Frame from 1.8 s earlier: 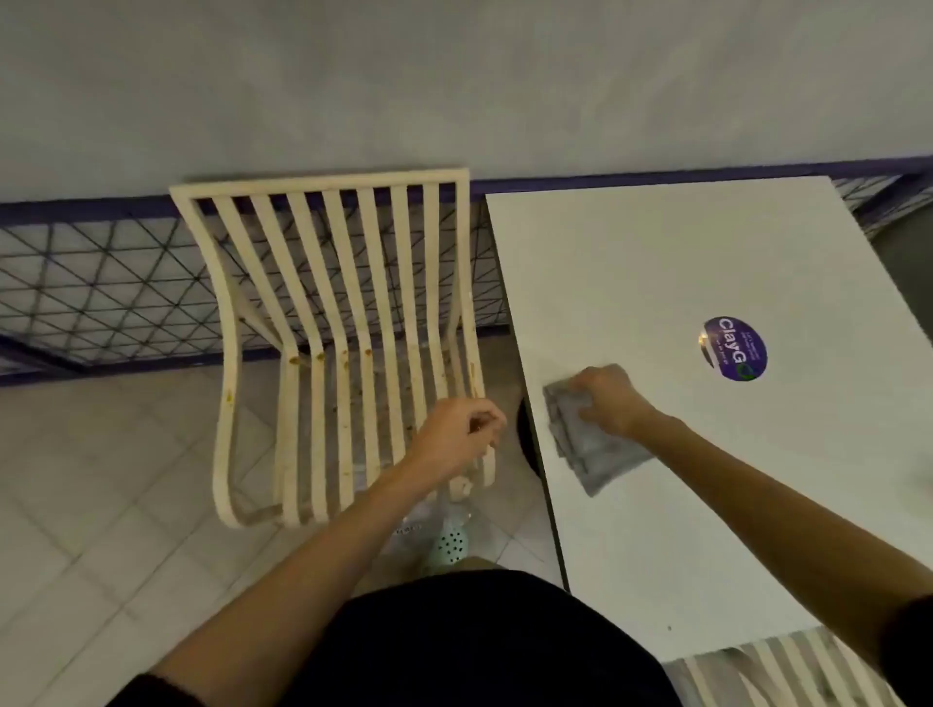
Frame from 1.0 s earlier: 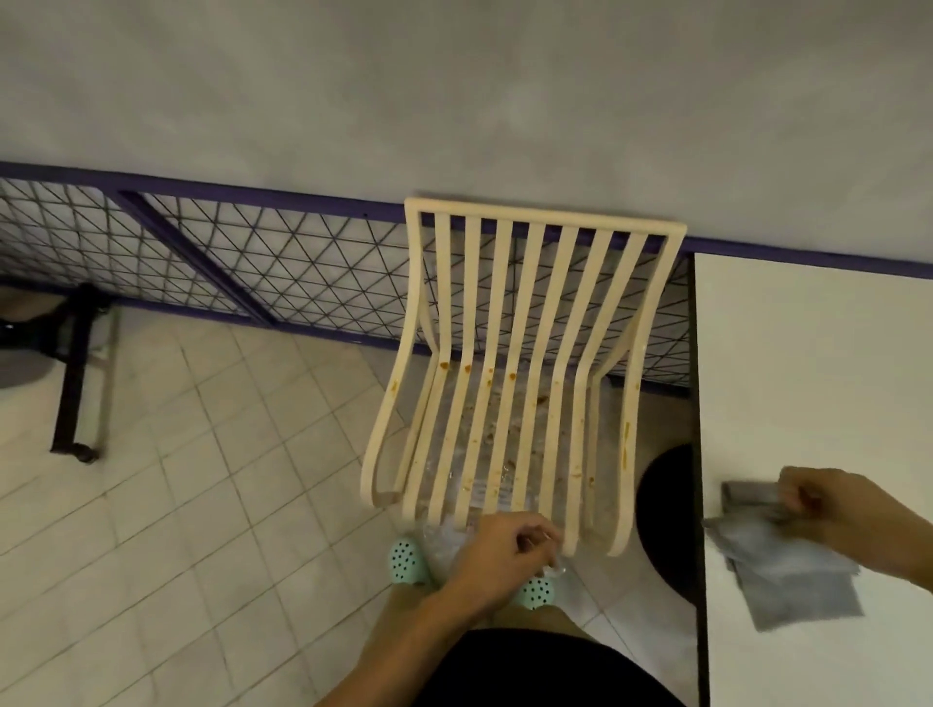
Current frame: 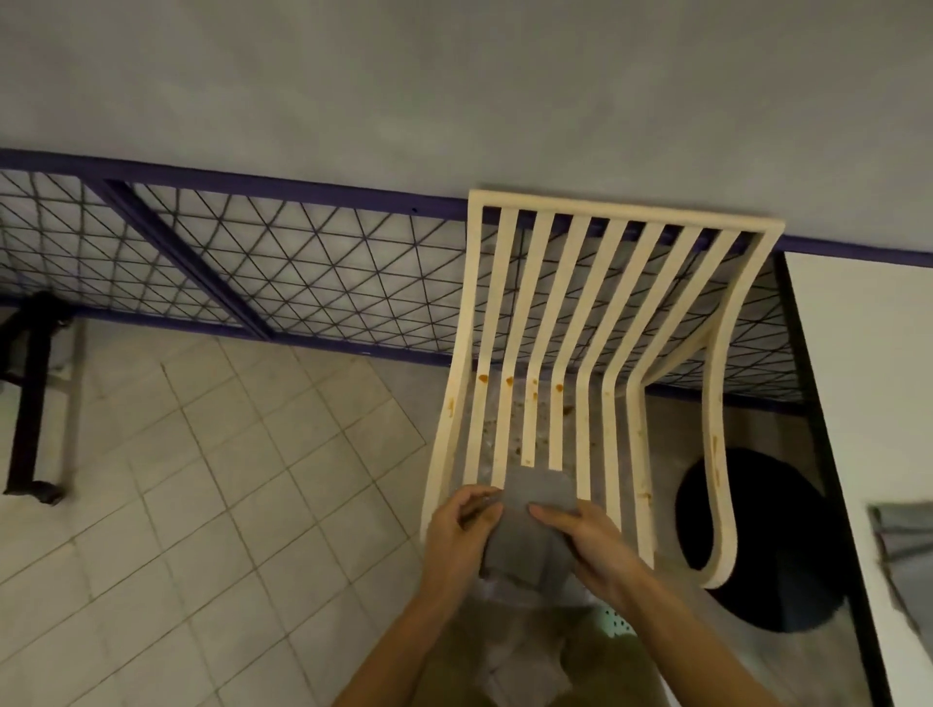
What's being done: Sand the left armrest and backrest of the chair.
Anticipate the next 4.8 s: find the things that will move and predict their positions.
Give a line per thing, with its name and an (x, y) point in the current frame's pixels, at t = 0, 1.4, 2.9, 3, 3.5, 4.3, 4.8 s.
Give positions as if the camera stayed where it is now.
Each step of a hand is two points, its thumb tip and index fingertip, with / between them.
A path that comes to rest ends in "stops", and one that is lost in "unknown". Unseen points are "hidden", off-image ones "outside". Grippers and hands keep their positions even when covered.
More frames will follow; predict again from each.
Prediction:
small gray cloth: (531, 528) (497, 539) (451, 485) (455, 444) (452, 523) (450, 511) (449, 435)
left hand: (496, 504)/(498, 488) (468, 549)/(469, 548) (437, 530)/(449, 523) (440, 530)/(451, 524) (425, 535)/(439, 527) (438, 527)/(458, 533) (442, 521)/(454, 512)
right hand: (534, 510)/(534, 499) (500, 541)/(489, 530) (456, 511)/(438, 483) (455, 475)/(441, 445) (453, 550)/(440, 523) (458, 544)/(441, 518) (450, 457)/(440, 437)

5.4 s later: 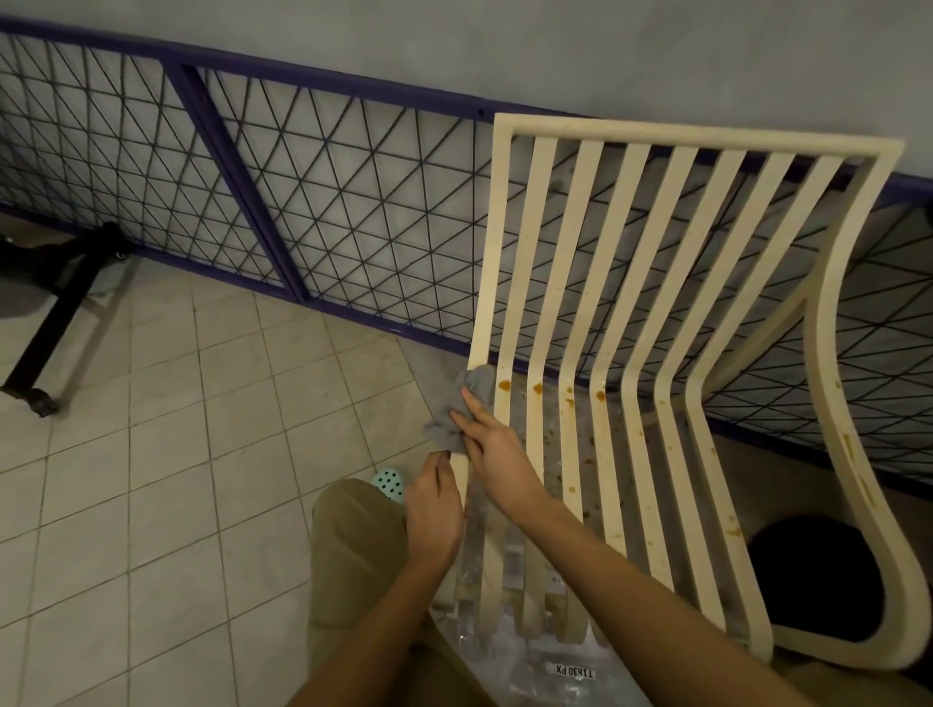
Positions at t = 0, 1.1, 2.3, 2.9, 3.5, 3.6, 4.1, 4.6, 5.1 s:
small gray cloth: (461, 410) (467, 388) (461, 457) (465, 389) (469, 322) (471, 302) (487, 155) (487, 182) (481, 264)
left hand: (437, 458)/(458, 467) (434, 452)/(456, 445) (430, 453)/(452, 446) (447, 431)/(465, 432) (453, 346)/(475, 348) (462, 345)/(484, 348) (473, 347)/(487, 349) (465, 342)/(484, 356) (457, 336)/(479, 350)
right hand: (463, 433)/(451, 408) (460, 415)/(450, 395) (454, 503)/(440, 468) (463, 439)/(448, 396) (475, 353)/(462, 341) (479, 332)/(462, 315) (507, 182)/(472, 166) (487, 203)/(480, 205) (483, 268)/(483, 268)

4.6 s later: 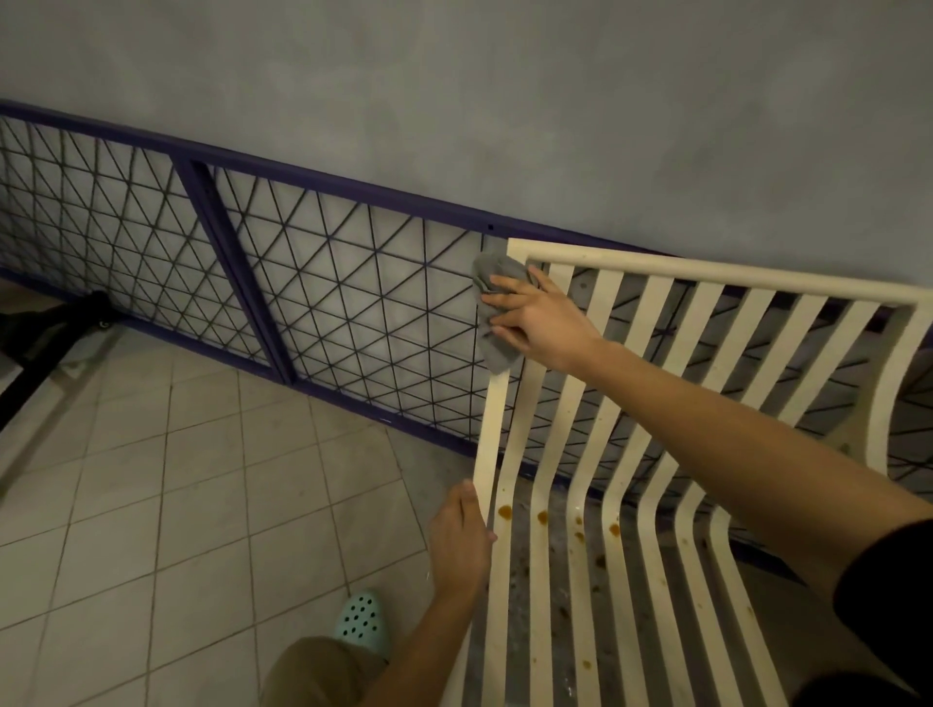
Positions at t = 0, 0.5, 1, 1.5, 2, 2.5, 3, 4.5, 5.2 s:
small gray cloth: (497, 306) (486, 389) (450, 590) (444, 699) (518, 679) (437, 690) (464, 577) (512, 316) (547, 233)
left hand: (465, 486)/(487, 503) (456, 478)/(481, 493) (417, 559)/(437, 553) (432, 692)/(422, 634) (406, 678)/(412, 637) (412, 691)/(431, 691) (412, 549)/(428, 534) (486, 340)/(516, 351) (541, 193)/(545, 215)
right hand: (496, 329)/(489, 328) (489, 396)/(488, 392) (442, 602)/(429, 579) (463, 700)/(461, 679) (526, 640)/(527, 613) outside (446, 577)/(439, 589) (521, 327)/(508, 335) (563, 228)/(568, 245)

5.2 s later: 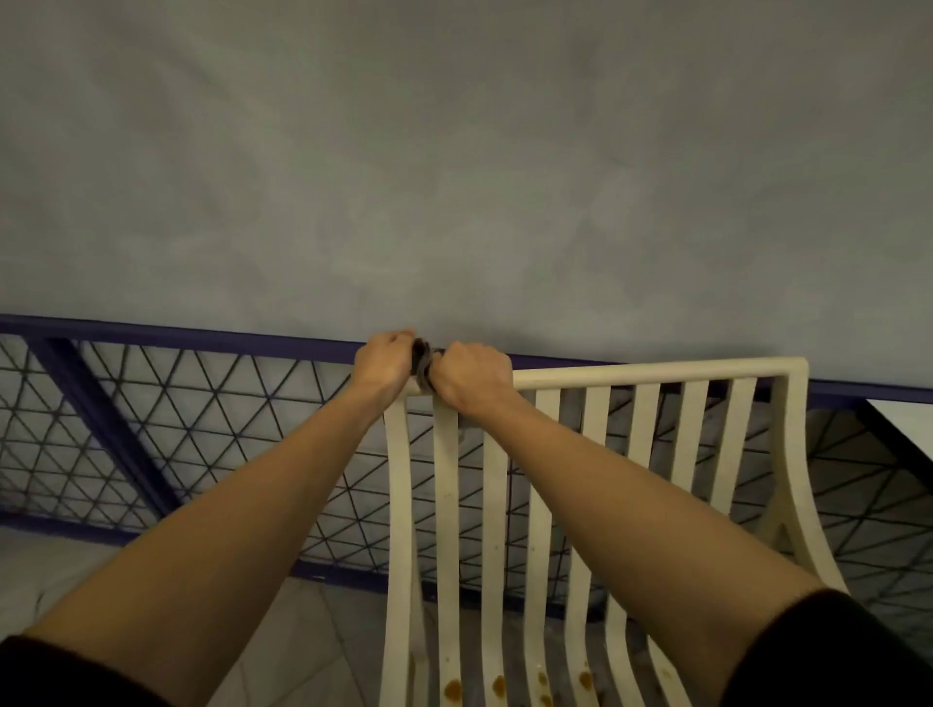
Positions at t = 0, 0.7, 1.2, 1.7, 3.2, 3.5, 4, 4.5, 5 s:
small gray cloth: (426, 364) (451, 412) (475, 409) (462, 404) (520, 394) (583, 395) (555, 384) (667, 374) (571, 375)
left hand: (408, 329)/(421, 347) (438, 337)/(452, 349) (451, 349)/(441, 370) (454, 334)/(444, 338) (455, 345)/(444, 377) (457, 344)/(445, 375) (533, 336)/(518, 361) (546, 330)/(528, 356) (544, 328)/(526, 356)
right hand: (439, 358)/(452, 371) (443, 361)/(455, 370) (477, 364)/(487, 379) (466, 361)/(472, 373) (518, 375)/(516, 353) (587, 373)/(585, 357) (560, 353)/(572, 362) (686, 340)/(696, 354) (594, 345)/(598, 348)

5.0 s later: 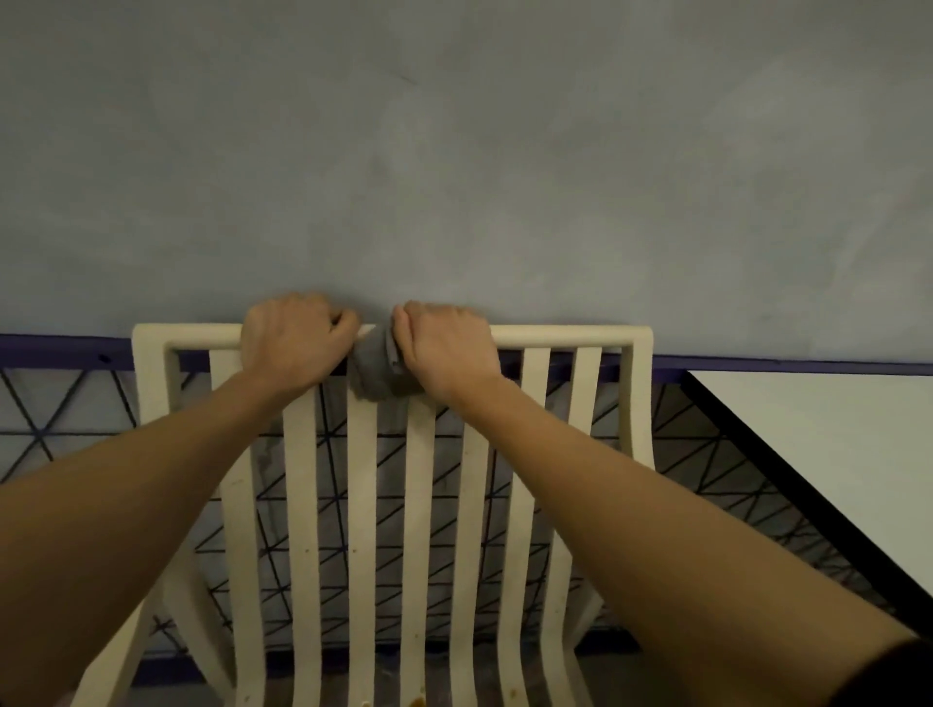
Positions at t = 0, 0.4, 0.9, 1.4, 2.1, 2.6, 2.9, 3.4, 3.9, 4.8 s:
small gray cloth: (379, 363) (530, 374) (491, 349) (500, 361) (572, 390) (641, 394) (636, 496) (635, 501) (662, 695) outside
left hand: (341, 303)/(320, 341) (344, 308)/(325, 341) (466, 302)/(447, 344) (480, 292)/(481, 330) (491, 317)/(469, 357) (618, 351)/(595, 347) (645, 357)/(628, 334) (643, 366)/(625, 334) (670, 475)/(663, 415) outside
right hand: (405, 323)/(413, 328) (545, 328)/(544, 330) (510, 316)/(512, 315) (536, 329)/(535, 335) (582, 361)/(579, 332) (676, 369)/(664, 354) (667, 474)/(645, 474) (675, 479)/(645, 476) (710, 663)/(671, 655) outside

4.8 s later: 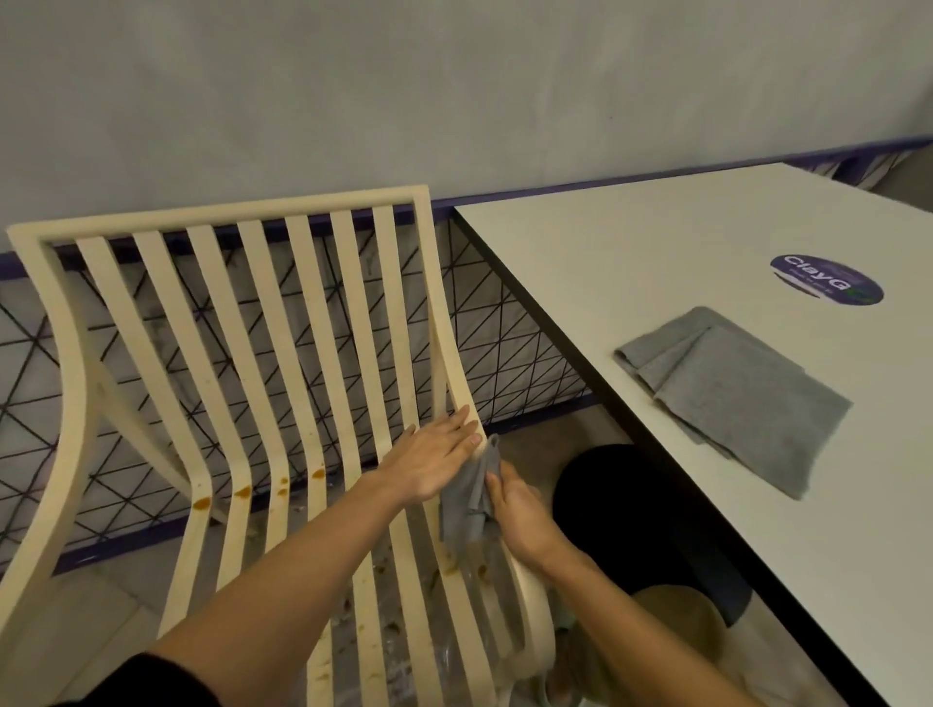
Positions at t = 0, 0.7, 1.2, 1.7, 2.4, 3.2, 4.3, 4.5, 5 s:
small gray cloth: (469, 500) (497, 578) (464, 451) (437, 355) (476, 473) (529, 586) (436, 337) (424, 298) (456, 394)
left hand: (477, 436)/(478, 420) (477, 426)/(470, 409) (465, 398)/(480, 403) (478, 428)/(456, 394) (518, 521)/(496, 491) (485, 583)/(497, 563) (496, 427)/(464, 392) (494, 415)/(467, 382) (502, 427)/(474, 411)
right hand: (489, 467)/(477, 462) (518, 545)/(506, 524) (469, 424)/(475, 437) (443, 334)/(450, 336) (483, 445)/(476, 446) (547, 580)/(527, 583) (440, 322)/(433, 321) (427, 286)/(427, 275) (464, 378)/(455, 380)

